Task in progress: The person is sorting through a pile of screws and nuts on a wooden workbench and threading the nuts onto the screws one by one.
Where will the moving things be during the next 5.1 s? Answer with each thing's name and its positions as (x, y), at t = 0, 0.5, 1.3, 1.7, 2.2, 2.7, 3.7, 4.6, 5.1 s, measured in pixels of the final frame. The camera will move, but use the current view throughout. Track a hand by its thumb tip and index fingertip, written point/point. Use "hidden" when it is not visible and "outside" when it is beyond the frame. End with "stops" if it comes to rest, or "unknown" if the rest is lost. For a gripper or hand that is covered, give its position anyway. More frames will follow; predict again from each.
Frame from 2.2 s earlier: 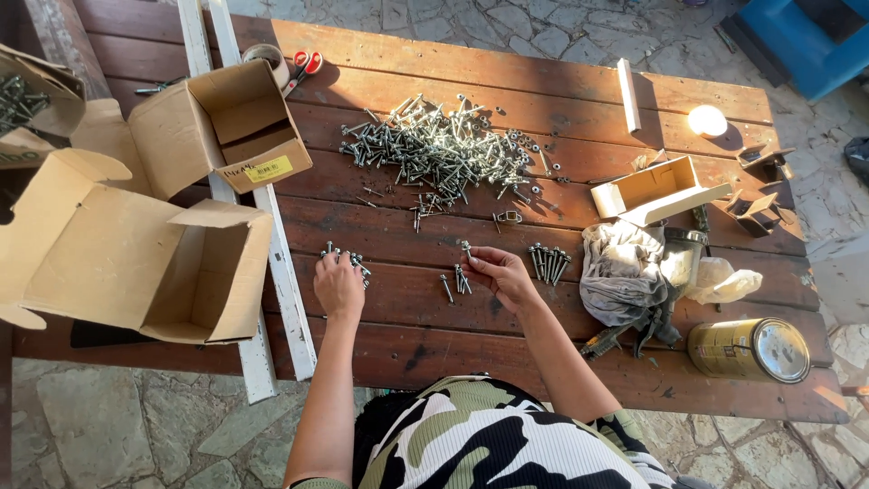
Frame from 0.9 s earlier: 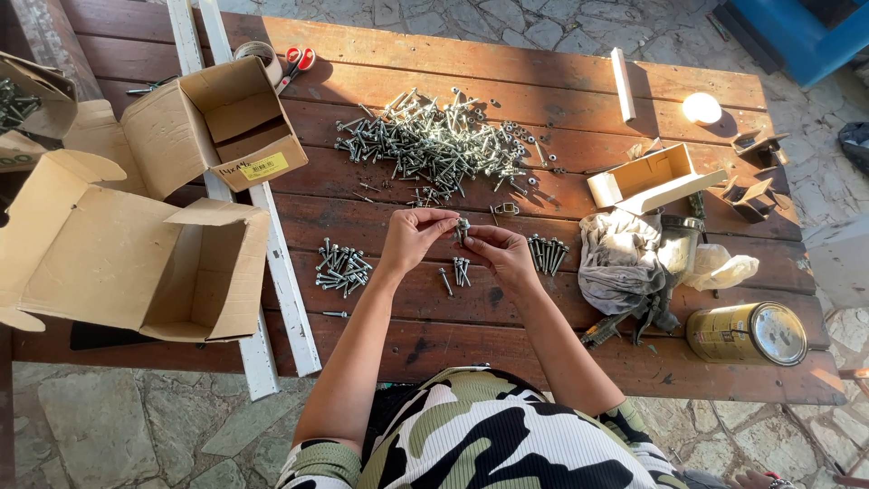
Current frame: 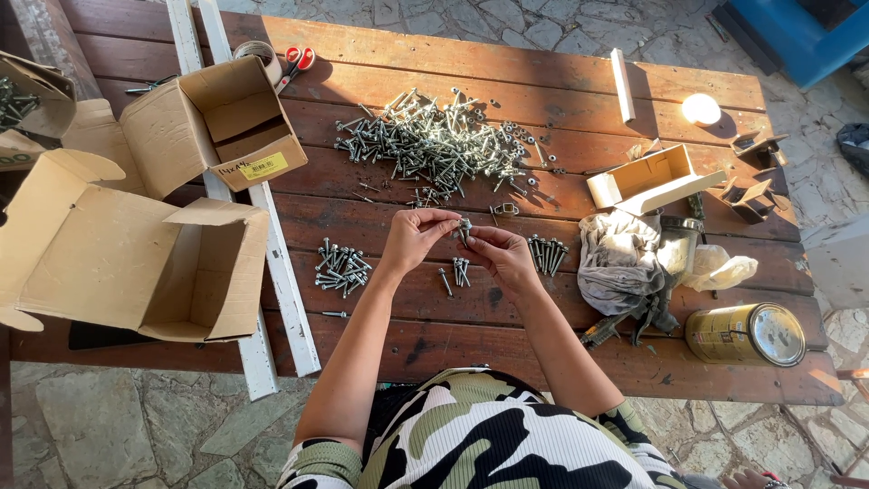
silver hex-head screw: (466, 230) (470, 223) (433, 221) hidden hidden hidden hidden hidden hidden
silver hex-head screw: (460, 230) (462, 222) (424, 222) hidden hidden hidden hidden hidden hidden
silver hex-head screw: hidden hidden hidden hidden hidden hidden (450, 168) (465, 211) hidden
left hand: (457, 223)/(460, 215) (465, 230)/(464, 220) (439, 227)/(433, 218) (345, 258)/(339, 253) (358, 250)/(348, 241) (403, 193)/(403, 180) (452, 175)/(449, 158) (466, 211)/(459, 194) (353, 265)/(351, 257)
right hand: (467, 240)/(467, 230) (471, 235)/(470, 225) (452, 244)/(447, 234) (511, 207)/(504, 201) (517, 214)/(511, 207) (517, 226)/(510, 219) (500, 221)/(496, 213) (474, 227)/(472, 218) (486, 239)/(483, 233)

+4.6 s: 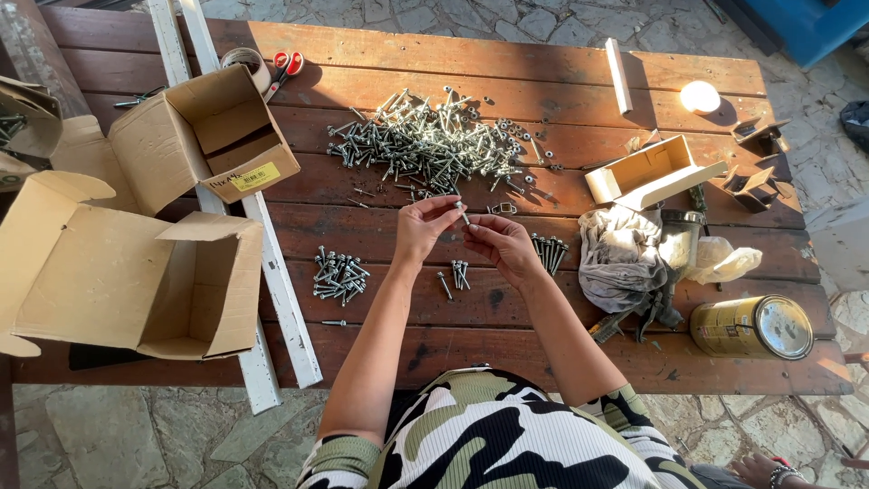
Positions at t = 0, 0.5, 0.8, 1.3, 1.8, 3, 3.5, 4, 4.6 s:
silver hex-head screw: hidden hidden hidden (395, 171) (471, 168) (441, 276) hidden hidden hidden
left hand: (464, 213)/(456, 196) (352, 270)/(350, 262) (369, 247)/(364, 236) (402, 196)/(404, 193) (468, 169)/(466, 161) (440, 286)/(441, 278) (353, 283)/(348, 278) (436, 210)/(433, 203) (479, 206)/(486, 198)
right hand: (472, 229)/(470, 219) (485, 240)/(482, 234) (491, 241)/(488, 235) (515, 254)/(512, 249) (580, 146)/(543, 147) (446, 279)/(449, 272) (415, 284)/(413, 277) (504, 275)/(500, 270) (532, 265)/(529, 259)

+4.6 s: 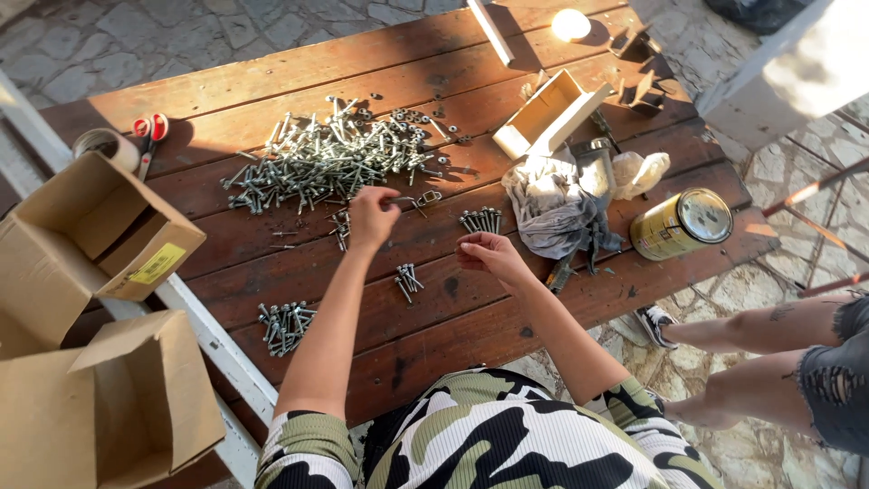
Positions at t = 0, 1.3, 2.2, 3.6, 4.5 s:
silver hex-head screw: (403, 200) (364, 215) hidden hidden hidden
silver hex-head screw: hidden hidden (366, 207) (367, 239) hidden
left hand: (398, 206)/(401, 196) (370, 219)/(364, 210) (311, 321)/(302, 315) (366, 238)/(364, 234) (348, 219)/(345, 218)
right hand: (462, 247)/(458, 241) (369, 234)/(368, 220) (367, 214)/(366, 208) (365, 237)/(359, 220) (448, 233)/(443, 225)

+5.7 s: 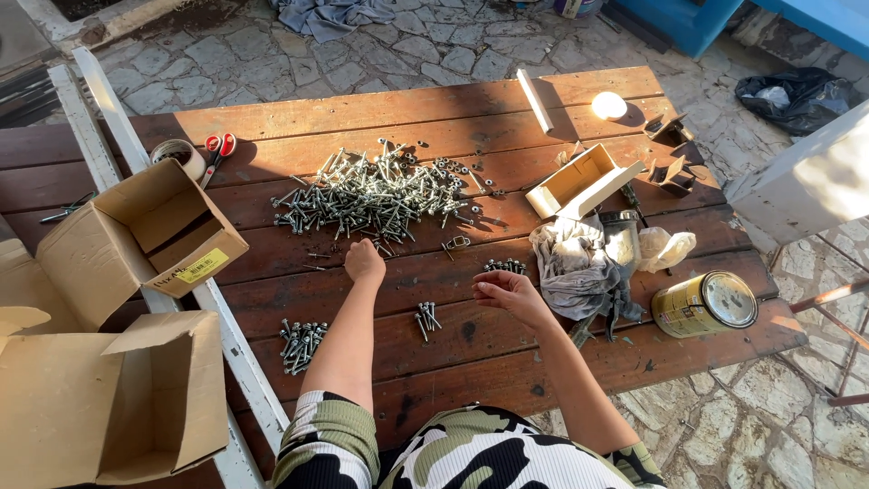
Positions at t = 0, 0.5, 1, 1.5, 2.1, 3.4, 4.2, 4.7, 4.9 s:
silver hex-head screw: hidden hidden hidden (403, 231) (391, 272) (387, 281) hidden hidden hidden
left hand: (371, 256)/(370, 255) (381, 258)/(380, 261) (367, 259)/(363, 250) (400, 233)/(393, 224) (335, 302)/(335, 297) (380, 291)/(376, 285) (337, 347)/(328, 345) (348, 271)/(338, 275) (354, 233)/(342, 235)
right hand: (480, 286)/(474, 280) (479, 286)/(474, 279) (471, 285)/(466, 280) (431, 264)/(428, 255) (397, 267)/(394, 262) (390, 291)/(386, 275) (389, 327)/(385, 314) (419, 301)/(416, 297) (440, 299)/(437, 294)

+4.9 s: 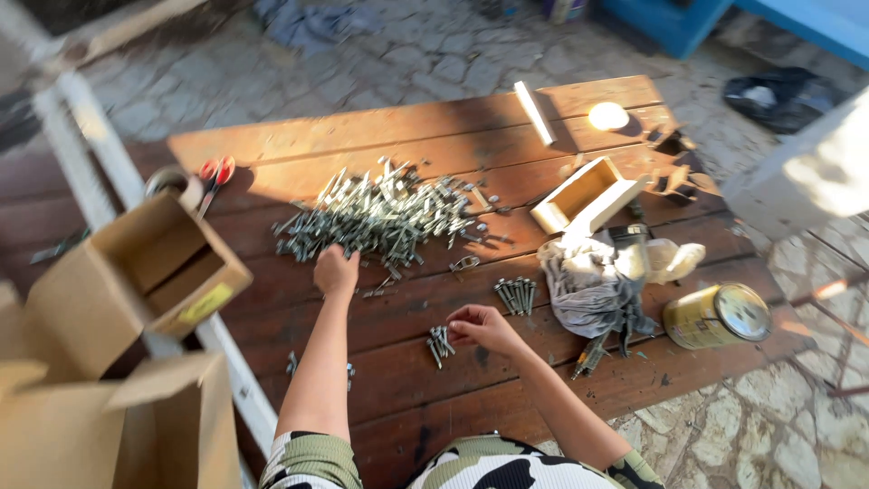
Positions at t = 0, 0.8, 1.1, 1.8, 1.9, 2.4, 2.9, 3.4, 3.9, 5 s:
silver hex-head screw: hidden hidden (346, 251) (392, 274) (388, 292) (382, 316) (382, 326) (397, 309) (393, 315) hidden
silver hex-head screw: hidden hidden hidden hidden hidden hidden (322, 342) (385, 312) (385, 320) hidden
left hand: (359, 255)/(346, 257) (353, 251)/(348, 258) (354, 257)/(349, 261) (386, 280)/(384, 261) (386, 295)/(386, 277) (302, 366)/(305, 362) (324, 352)/(318, 343) (385, 325)/(381, 315) (394, 336)/(387, 324) (313, 268)/(307, 267)
right hand: (451, 324)/(448, 318) (468, 319)/(464, 315) (466, 306)/(461, 303) (410, 285)/(402, 267) (396, 300)/(389, 288) (380, 326)/(376, 316) (379, 332)/(375, 323) (399, 317)/(398, 309) (392, 325)/(392, 315) (422, 324)/(415, 320)

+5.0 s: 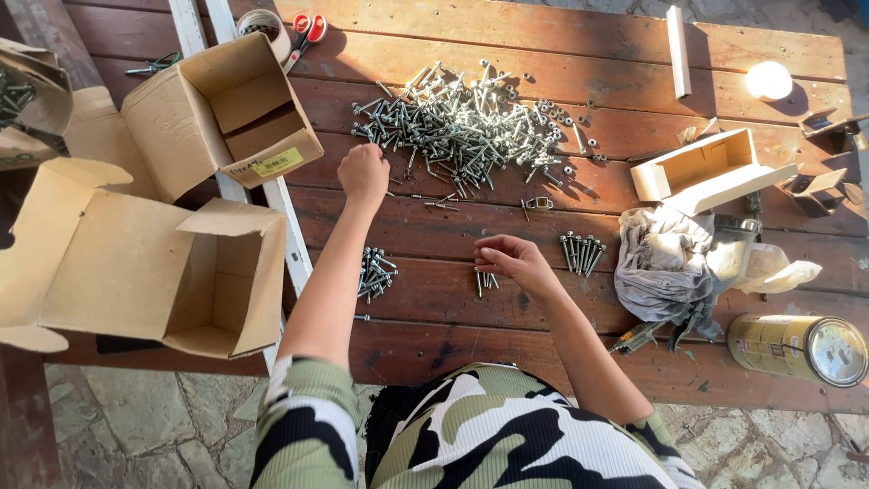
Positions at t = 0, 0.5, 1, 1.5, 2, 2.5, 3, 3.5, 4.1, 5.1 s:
silver hex-head screw: hidden (387, 135) (500, 224) (467, 249) (460, 257) (463, 255) (463, 247) (466, 242) (421, 255) hidden
silver hex-head screw: hidden hidden hidden hidden hidden hidden (456, 250) (459, 243) (413, 257) hidden
left hand: (384, 162)/(378, 158) (393, 140)/(386, 137) (495, 226)/(501, 222) (364, 264)/(351, 256) (354, 270)/(357, 269) (359, 270)/(359, 265) (458, 254)/(454, 238) (458, 248)/(455, 234) (423, 262)/(416, 248) (406, 153)/(407, 146)
right hand: (485, 252)/(477, 245) (516, 251)/(510, 244) (498, 231)/(499, 219) (467, 255)/(469, 243) (460, 263)/(462, 250) (464, 261)/(466, 248) (462, 254)/(464, 242) (467, 248)/(470, 238) (436, 278)/(430, 264) (511, 264)/(509, 251)

